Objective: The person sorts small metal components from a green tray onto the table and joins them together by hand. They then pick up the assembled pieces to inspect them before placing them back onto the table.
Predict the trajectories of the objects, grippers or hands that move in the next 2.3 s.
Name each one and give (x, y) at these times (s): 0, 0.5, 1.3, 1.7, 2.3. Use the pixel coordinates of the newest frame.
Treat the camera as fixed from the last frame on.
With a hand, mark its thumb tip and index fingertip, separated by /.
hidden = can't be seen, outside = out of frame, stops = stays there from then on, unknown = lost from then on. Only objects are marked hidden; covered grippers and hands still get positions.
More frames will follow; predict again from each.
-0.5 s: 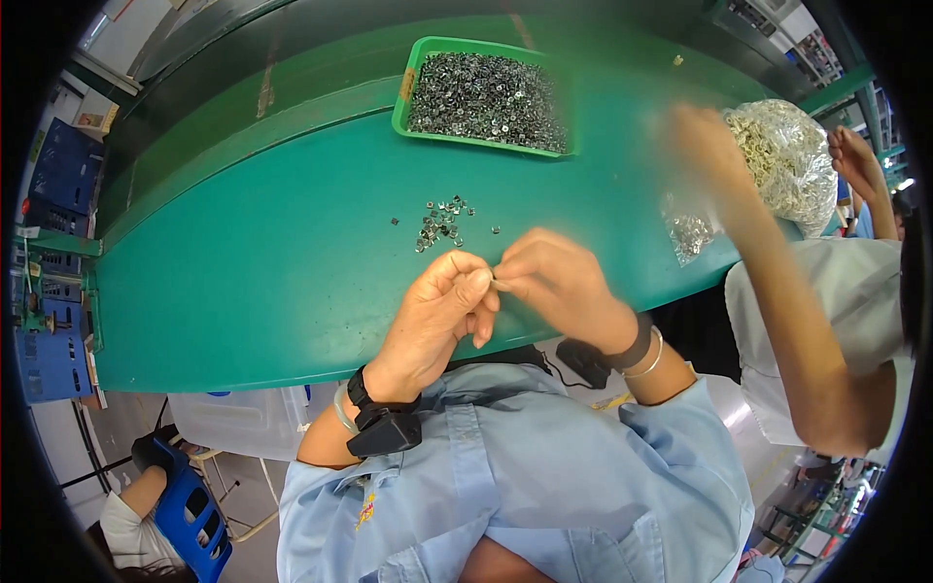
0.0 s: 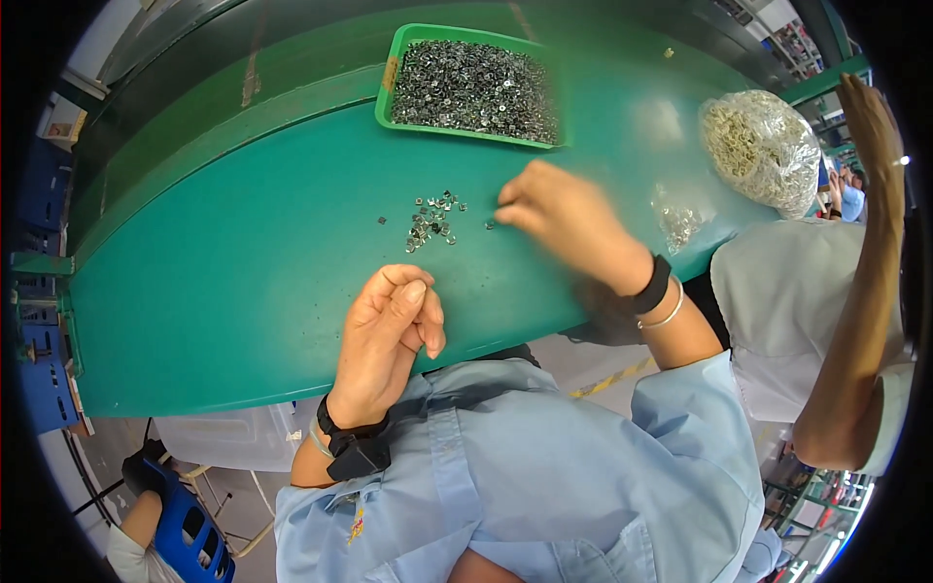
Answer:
small dark metal component: (488, 226) (477, 272) (481, 285) hidden hidden
left hand: (410, 284)/(428, 280) (451, 280)/(467, 278) (457, 286)/(462, 289) (454, 288)/(452, 296) (466, 310)/(464, 322)
right hand: (508, 207)/(514, 190) (487, 279)/(490, 261) (482, 301)/(487, 285) (485, 310)/(488, 297) (482, 325)/(487, 315)

